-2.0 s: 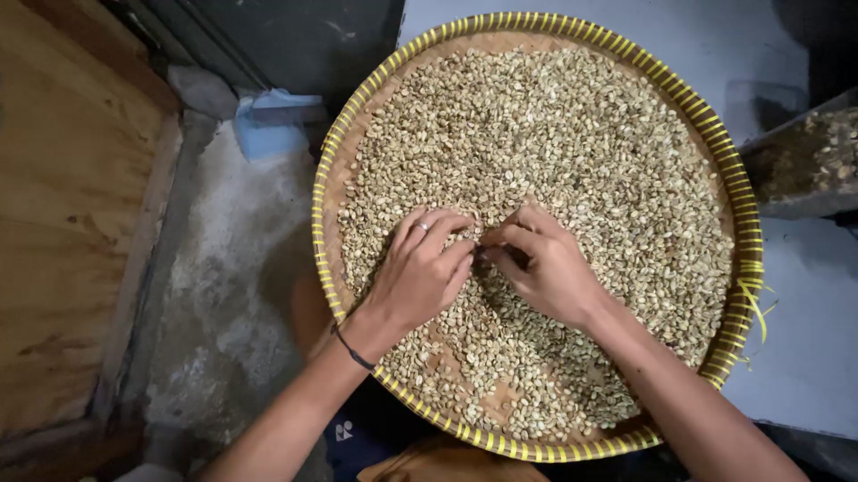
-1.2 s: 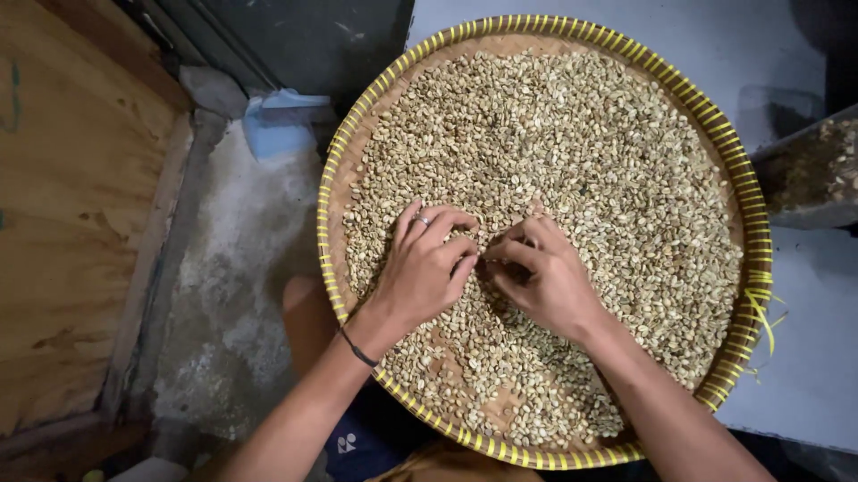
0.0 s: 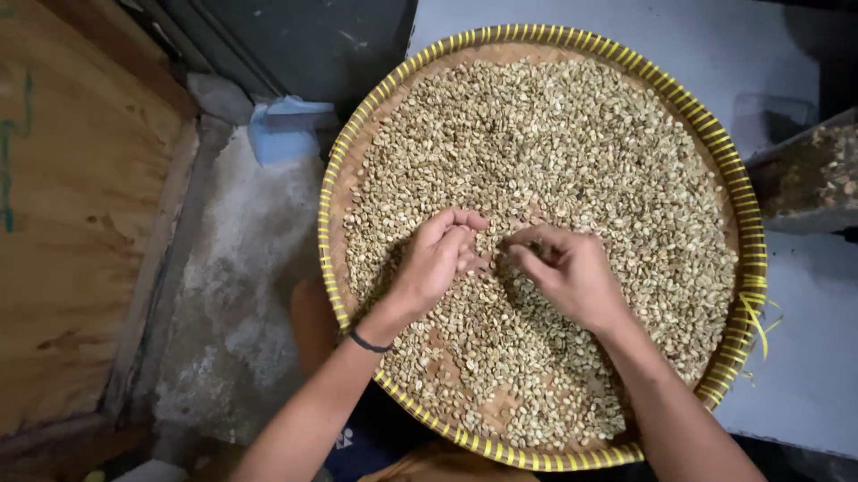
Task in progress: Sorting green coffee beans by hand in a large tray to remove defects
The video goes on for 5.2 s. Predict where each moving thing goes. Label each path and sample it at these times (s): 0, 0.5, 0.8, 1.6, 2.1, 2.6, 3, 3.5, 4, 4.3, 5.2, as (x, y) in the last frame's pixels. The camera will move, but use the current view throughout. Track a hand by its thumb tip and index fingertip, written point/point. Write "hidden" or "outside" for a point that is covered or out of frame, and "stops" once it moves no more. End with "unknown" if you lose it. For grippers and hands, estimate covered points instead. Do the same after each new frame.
left hand: (463, 233)/(485, 227) (496, 254)/(505, 241) (495, 253)/(496, 253) (506, 211)/(510, 199) (493, 223)/(493, 230) (501, 197)/(507, 184) (494, 182)/(495, 186) (485, 183)/(487, 193) (488, 207)/(488, 211) (468, 165)/(479, 176) (507, 196)/(515, 187)
right hand: (514, 260)/(507, 249) (558, 238)/(549, 235) (544, 231)/(531, 227) (564, 237)/(566, 227) (519, 214)/(510, 203) (545, 200)/(537, 205) (559, 204)/(547, 212) (526, 224)/(527, 230) (521, 224)/(507, 217) (512, 237)/(508, 226) (574, 198)/(551, 194)

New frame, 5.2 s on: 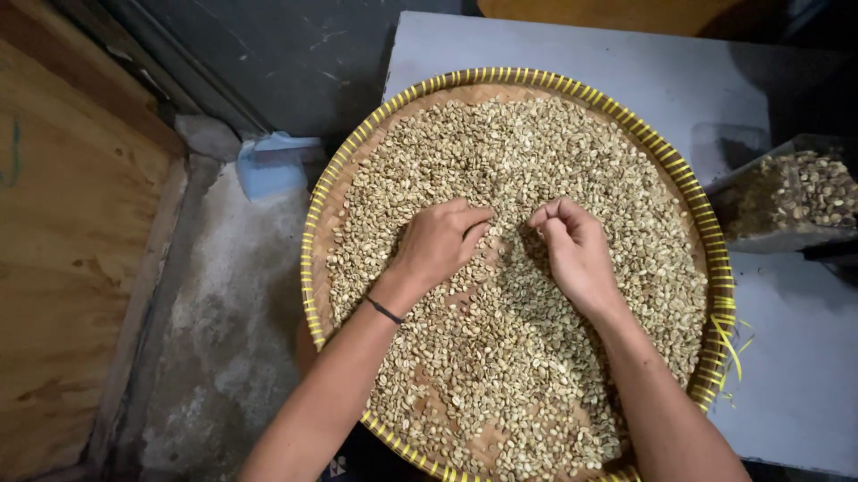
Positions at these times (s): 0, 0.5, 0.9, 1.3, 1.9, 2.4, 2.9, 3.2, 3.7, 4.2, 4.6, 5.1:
left hand: (482, 233)/(489, 223) (472, 207)/(478, 217) (468, 200)/(479, 211) (493, 215)/(496, 213) (486, 206)/(488, 211) (495, 218)/(492, 217) (477, 179)/(482, 192) (484, 223)/(486, 220) (477, 186)/(487, 196) (496, 235)/(498, 235) (485, 201)/(499, 209) (497, 233)/(497, 234)
right hand: (543, 233)/(522, 229) (521, 220)/(518, 207) (535, 209)/(532, 215) (551, 205)/(542, 199) (553, 212)/(545, 210) (512, 226)/(507, 215) (543, 204)/(537, 208) (555, 208)/(534, 198) (513, 219)/(518, 222) (542, 229)/(542, 227) (572, 220)/(566, 217) (523, 230)/(520, 222)

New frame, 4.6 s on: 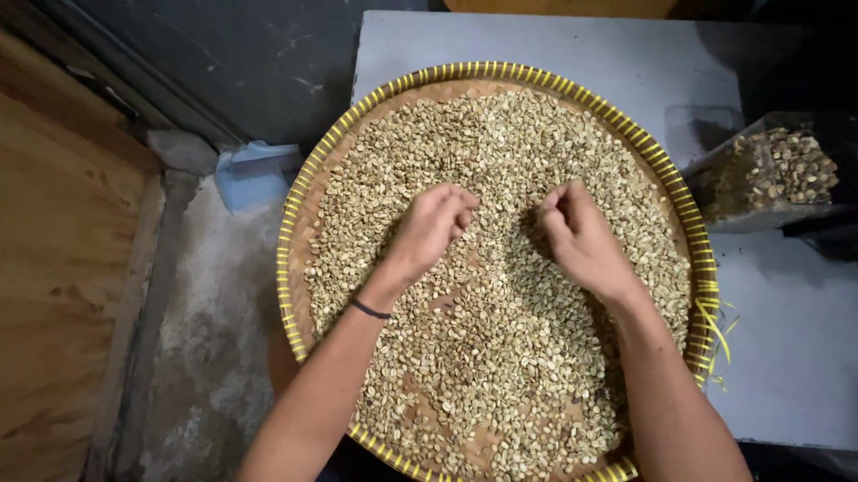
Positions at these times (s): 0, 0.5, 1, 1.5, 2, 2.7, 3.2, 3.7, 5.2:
handful of defective coffee beans: hidden hidden hidden hidden (457, 214) hidden hidden hidden (411, 189)
left hand: (460, 203)/(475, 210) (476, 234)/(476, 234) (485, 234)/(497, 228) (489, 235)/(489, 236) (457, 187)/(468, 196) (505, 242)/(517, 230) (516, 238)/(530, 226) (527, 235)/(525, 233) (408, 160)/(419, 168)
right hand: (550, 216)/(543, 212) (502, 228)/(498, 220) (525, 231)/(512, 225) (518, 232)/(517, 233) (567, 212)/(551, 219) (546, 220)/(537, 224) (573, 210)/(546, 222) (576, 206)/(555, 210) (488, 218)/(482, 209)

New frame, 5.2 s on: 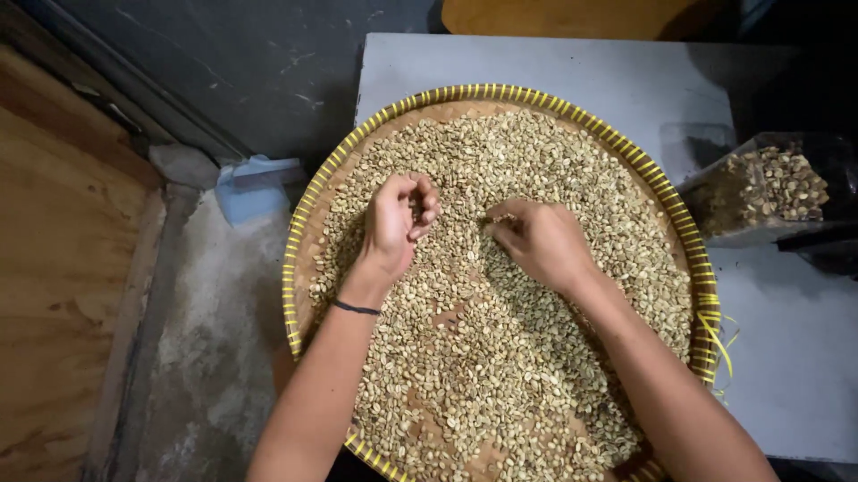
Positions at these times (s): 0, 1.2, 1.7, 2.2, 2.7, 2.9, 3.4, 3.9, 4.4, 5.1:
left hand: (413, 180)/(423, 188) (426, 210)/(434, 199) (453, 214)/(454, 211) (436, 213)/(449, 212) (454, 242)/(462, 236) (451, 240)/(458, 242) (421, 179)/(430, 193) (473, 248)/(485, 238) (464, 221)/(466, 235) (469, 251)/(472, 250)
right hand: (491, 236)/(485, 227) (471, 209)/(469, 205) (518, 192)/(519, 203) (496, 237)/(497, 236) (526, 218)/(517, 219) (501, 231)/(490, 230) (530, 206)/(517, 212) (515, 239)/(518, 243) (502, 236)/(496, 233) (536, 214)/(531, 222)

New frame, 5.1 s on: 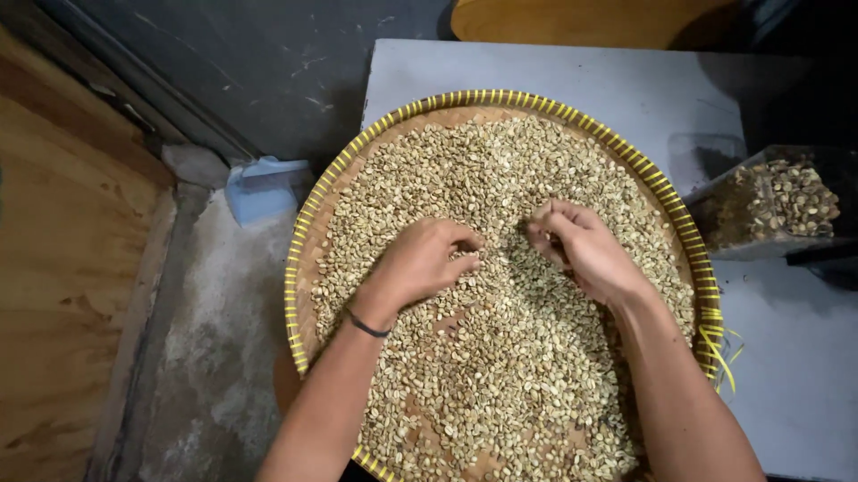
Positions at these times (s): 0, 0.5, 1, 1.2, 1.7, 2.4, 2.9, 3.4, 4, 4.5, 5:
pile of green coffee beans: (503, 297) (503, 297) (503, 297) (503, 297) (503, 297) (503, 297) (503, 297) (503, 297) (507, 312) (521, 324) (514, 321)
handful of defective coffee beans: hidden hidden hidden hidden hidden hidden (496, 264) (600, 279) (842, 195) hidden hidden
left hand: (472, 258)/(476, 257) (479, 262)/(490, 260) (482, 250)/(477, 257) (508, 256)/(518, 256) (516, 258)/(515, 265) (501, 221)/(521, 234) (484, 236)/(508, 239) (659, 300)/(652, 222) (562, 310)/(552, 258) (504, 306)/(501, 255) (448, 275)/(437, 231)
right hand: (541, 222)/(535, 230) (516, 264)/(513, 262) (554, 208)/(542, 229) (562, 198)/(553, 216) (541, 256)/(536, 247) (518, 240)/(511, 237) (549, 243)/(526, 227) (585, 243)/(566, 238) outside/(844, 157) (585, 253)/(624, 216) (420, 377)/(436, 295)

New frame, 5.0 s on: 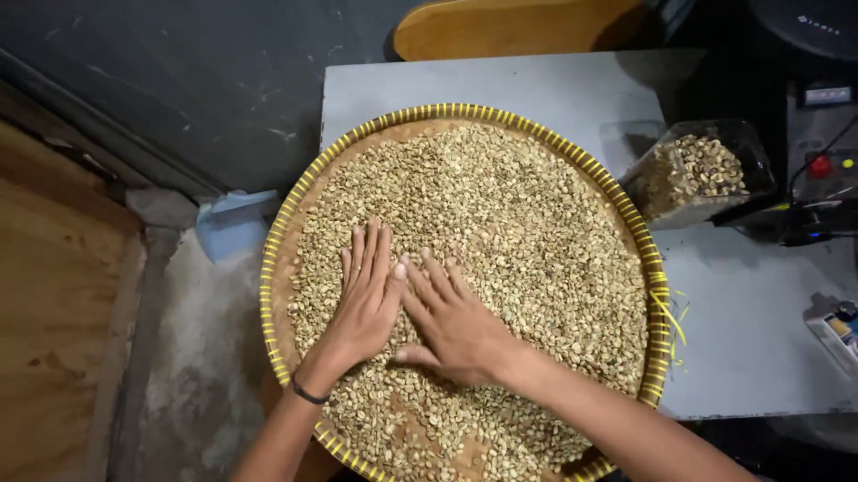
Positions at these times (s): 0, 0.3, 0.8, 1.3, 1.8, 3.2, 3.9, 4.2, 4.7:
left hand: (399, 262)/(388, 225) (413, 276)/(394, 226) (424, 313)/(402, 251) (426, 345)/(404, 274) (440, 361)/(408, 286) (390, 300)/(367, 257) (404, 282)/(424, 271) (432, 284)/(430, 281) (429, 256)/(430, 259)
right hand: (383, 359)/(394, 284) (442, 365)/(421, 321) (467, 364)/(478, 292) (453, 378)/(434, 322) (492, 377)/(478, 323) (401, 409)/(409, 333) (497, 278)/(498, 270) (501, 274)/(506, 273) (481, 271)/(466, 275)

